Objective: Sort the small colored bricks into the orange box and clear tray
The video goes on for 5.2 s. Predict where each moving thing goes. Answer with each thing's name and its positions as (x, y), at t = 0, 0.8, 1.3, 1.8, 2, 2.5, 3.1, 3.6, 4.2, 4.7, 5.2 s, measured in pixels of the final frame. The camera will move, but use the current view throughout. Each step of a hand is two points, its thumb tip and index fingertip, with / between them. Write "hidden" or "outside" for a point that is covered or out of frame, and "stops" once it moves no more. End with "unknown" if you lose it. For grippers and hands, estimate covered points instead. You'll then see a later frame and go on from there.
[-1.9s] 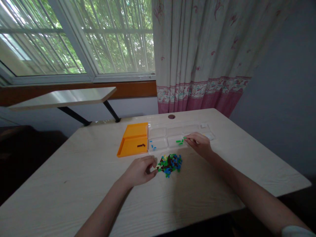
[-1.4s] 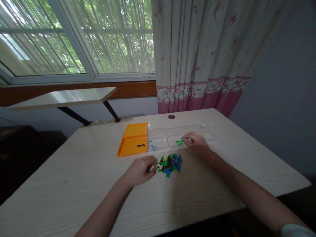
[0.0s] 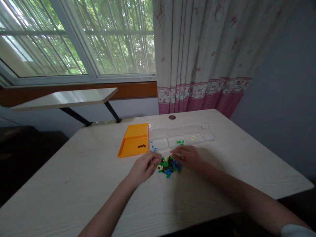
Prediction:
small blue brick: hidden hidden hidden hidden hidden hidden hidden hidden hidden (160, 148) (151, 145)
small yellow brick: (171, 154) (186, 136) (195, 134) (204, 136) (204, 136) (204, 136) (204, 136) (204, 136) hidden hidden hidden
left hand: (157, 160)/(159, 162) (151, 169)/(153, 168) (154, 169)/(158, 167) (155, 168)/(158, 167) (155, 167)/(157, 167) (158, 167)/(160, 169) (166, 168)/(168, 165) (166, 165)/(167, 164) (162, 162)/(164, 161) (158, 149)/(159, 149) (151, 147)/(151, 146)
right hand: (173, 155)/(172, 154) (188, 139)/(187, 137) (197, 134)/(195, 132) (182, 167)/(180, 163) (181, 167)/(180, 163) (182, 164)/(182, 164) (169, 163)/(169, 165) (169, 162)/(169, 165) (176, 152)/(176, 156) (186, 163)/(184, 163) (186, 163)/(184, 163)

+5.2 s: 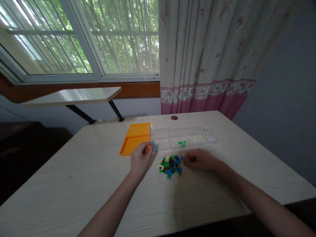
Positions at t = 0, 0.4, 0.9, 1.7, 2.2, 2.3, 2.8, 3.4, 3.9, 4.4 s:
small blue brick: hidden hidden hidden hidden (160, 148) (160, 149) (155, 145) (153, 144) hidden hidden
left hand: (153, 147)/(152, 146) (151, 145)/(150, 145) (174, 164)/(176, 161) (174, 163)/(175, 161) (158, 150)/(158, 148) (159, 151)/(159, 149) (155, 147)/(154, 146) (152, 145)/(151, 145) (176, 163)/(178, 160) (175, 162)/(176, 160)
right hand: (187, 164)/(185, 164) (187, 163)/(185, 163) (180, 162)/(179, 162) (180, 161)/(178, 160) (185, 158)/(180, 156) (185, 158)/(181, 157) (185, 158)/(181, 157) (186, 159)/(183, 158) (179, 162)/(180, 162) (179, 162)/(179, 160)

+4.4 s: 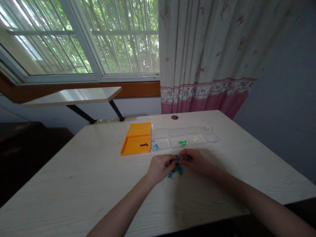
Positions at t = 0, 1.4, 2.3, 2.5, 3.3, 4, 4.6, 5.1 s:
small blue brick: (177, 159) (155, 143) hidden hidden hidden hidden hidden hidden
small green brick: hidden hidden hidden hidden (178, 158) (187, 145) (188, 143) (187, 140)
left hand: (176, 162)/(177, 160) (154, 144)/(153, 144) (175, 162)/(176, 158) (174, 161)/(175, 158) (175, 161)/(175, 158) (162, 158)/(167, 155) (162, 157)/(163, 156) (162, 156)/(162, 156)
right hand: (179, 161)/(179, 159) (185, 161)/(181, 159) (178, 160)/(179, 161) (178, 160)/(177, 159) (180, 161)/(178, 159) (189, 148)/(186, 145) (190, 145)/(188, 143) (190, 142)/(188, 141)

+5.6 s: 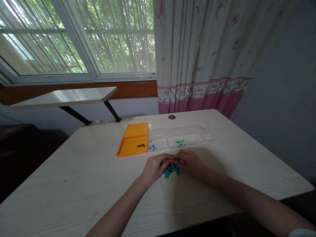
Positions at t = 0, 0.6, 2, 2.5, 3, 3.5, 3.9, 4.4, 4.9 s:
tiny pale brick: hidden hidden (184, 145) (184, 145) (204, 133) (204, 133) hidden hidden hidden
left hand: (170, 161)/(172, 160) (171, 160)/(172, 160) (160, 161)/(162, 162) (160, 161)/(161, 162) (159, 160)/(161, 160) (159, 159)/(159, 161) (160, 160)/(161, 161) (162, 162)/(162, 162) (167, 159)/(168, 160)
right hand: (173, 162)/(172, 159) (174, 161)/(174, 160) (185, 146)/(184, 146) (186, 146)/(184, 147) (207, 134)/(205, 134) (207, 134)/(205, 134) (182, 156)/(179, 156) (180, 161)/(177, 161) (177, 163)/(173, 159)

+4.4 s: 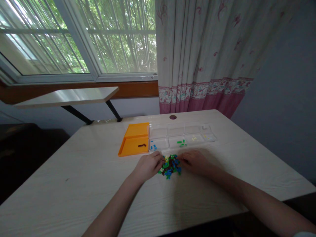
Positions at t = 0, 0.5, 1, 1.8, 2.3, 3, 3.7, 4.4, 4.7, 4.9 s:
long dark brown brick: hidden hidden hidden (164, 150) (158, 147) (137, 142) (139, 148) stops
wide blue brick: hidden hidden hidden hidden hidden hidden hidden hidden (166, 152) (158, 147)
left hand: (163, 162)/(163, 162) (168, 159)/(169, 160) (172, 161)/(173, 162) (161, 153)/(163, 151) (156, 151)/(158, 148) (136, 145)/(137, 144) (162, 157)/(165, 155) (174, 164)/(176, 160) (165, 155)/(165, 153) (157, 150)/(157, 147)
right hand: (181, 161)/(178, 161) (178, 163)/(174, 159) (177, 162)/(177, 162) (181, 164)/(181, 165) (182, 170)/(179, 169) (187, 167)/(182, 167) (180, 161)/(180, 161) (177, 162)/(178, 163) (181, 162)/(180, 161) (183, 165)/(181, 166)

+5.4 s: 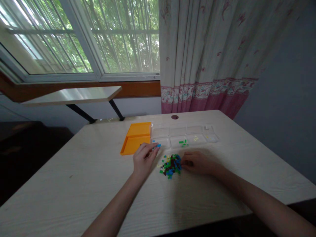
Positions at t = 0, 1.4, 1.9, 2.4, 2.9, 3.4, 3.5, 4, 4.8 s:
left hand: (158, 149)/(158, 145) (175, 162)/(176, 161) (171, 159)/(173, 159) (170, 158)/(172, 159) (173, 159)/(174, 160) (177, 160)/(177, 161) (177, 160)/(177, 161) (177, 160)/(178, 160) (177, 160)/(177, 163)
right hand: (184, 166)/(183, 167) (178, 161)/(178, 160) (180, 158)/(179, 158) (186, 158)/(181, 157) (182, 157)/(181, 158) (180, 162)/(178, 161) stops

